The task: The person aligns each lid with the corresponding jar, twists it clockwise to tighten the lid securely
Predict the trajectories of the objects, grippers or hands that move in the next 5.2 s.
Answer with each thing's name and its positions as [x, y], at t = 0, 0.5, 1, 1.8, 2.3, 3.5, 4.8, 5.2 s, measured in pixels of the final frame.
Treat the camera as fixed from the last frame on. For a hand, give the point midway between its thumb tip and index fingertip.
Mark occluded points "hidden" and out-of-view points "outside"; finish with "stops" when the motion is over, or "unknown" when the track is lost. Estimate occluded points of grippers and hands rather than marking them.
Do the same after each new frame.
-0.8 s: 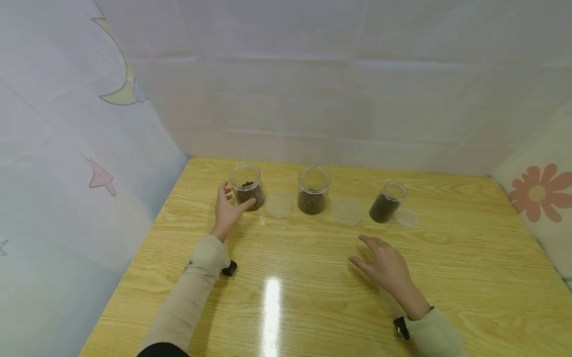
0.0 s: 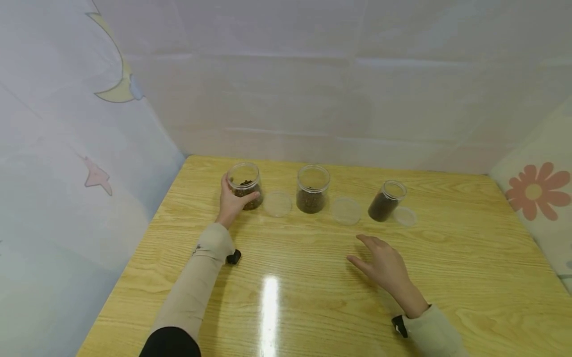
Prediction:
right hand: [359, 249] [347, 244] [323, 232] [296, 224] [285, 221] [272, 208] stops

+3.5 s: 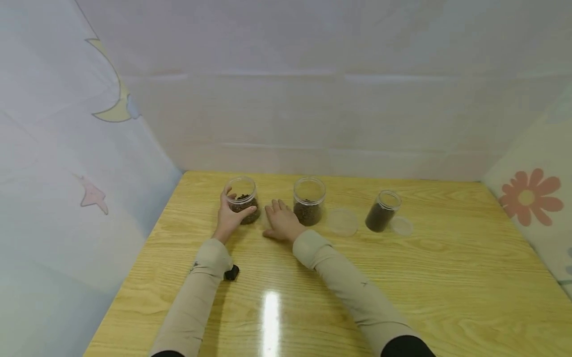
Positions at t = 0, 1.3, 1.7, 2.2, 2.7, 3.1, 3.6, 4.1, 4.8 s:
wide clear jar of coffee beans: [243, 200] [242, 201] [241, 202] [239, 206] [240, 209] [240, 212] [241, 214] [243, 216] [245, 220]
large translucent plastic lid: hidden [270, 221] [269, 223] [269, 227] [271, 230] [273, 232] [275, 234] [280, 237] [290, 241]
left hand: [247, 195] [247, 195] [244, 197] [243, 201] [244, 205] [245, 206] [247, 208] [248, 212] [251, 217]
right hand: [269, 221] [267, 220] [266, 222] [268, 225] [269, 229] [270, 232] [273, 233] [276, 235] [286, 239]

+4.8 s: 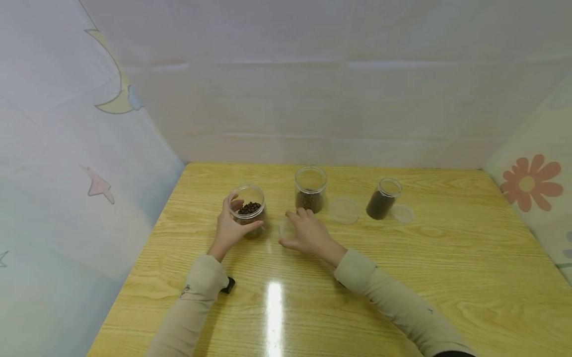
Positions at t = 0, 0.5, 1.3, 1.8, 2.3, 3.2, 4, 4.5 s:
wide clear jar of coffee beans: [248, 210] [253, 214] [260, 218] [265, 221] [270, 223] [279, 226] [288, 227] [293, 229]
large translucent plastic lid: [292, 230] [296, 233] [304, 235] [309, 237] [314, 237] [327, 239] [336, 241] [341, 242]
left hand: [254, 207] [258, 210] [265, 215] [270, 218] [276, 220] [285, 223] [294, 225] [300, 226]
right hand: [288, 228] [293, 231] [302, 232] [305, 236] [311, 237] [322, 238] [332, 240] [337, 242]

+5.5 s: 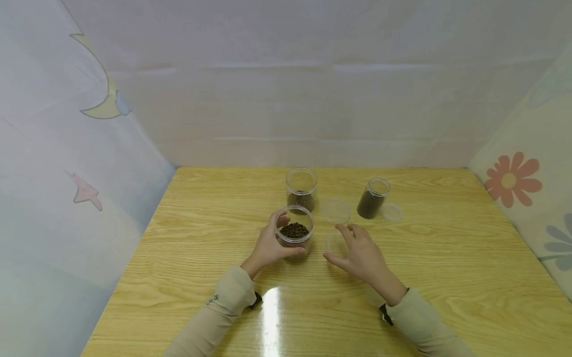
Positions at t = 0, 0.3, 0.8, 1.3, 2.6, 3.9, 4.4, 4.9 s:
large translucent plastic lid: [340, 243] [340, 243] [343, 243] [345, 240] [334, 232] [313, 232] stops
left hand: [300, 230] [303, 230] [305, 232] [308, 235] [312, 237] stops
right hand: [337, 242] [338, 242] [341, 242] [344, 239] [331, 231] [310, 232] stops

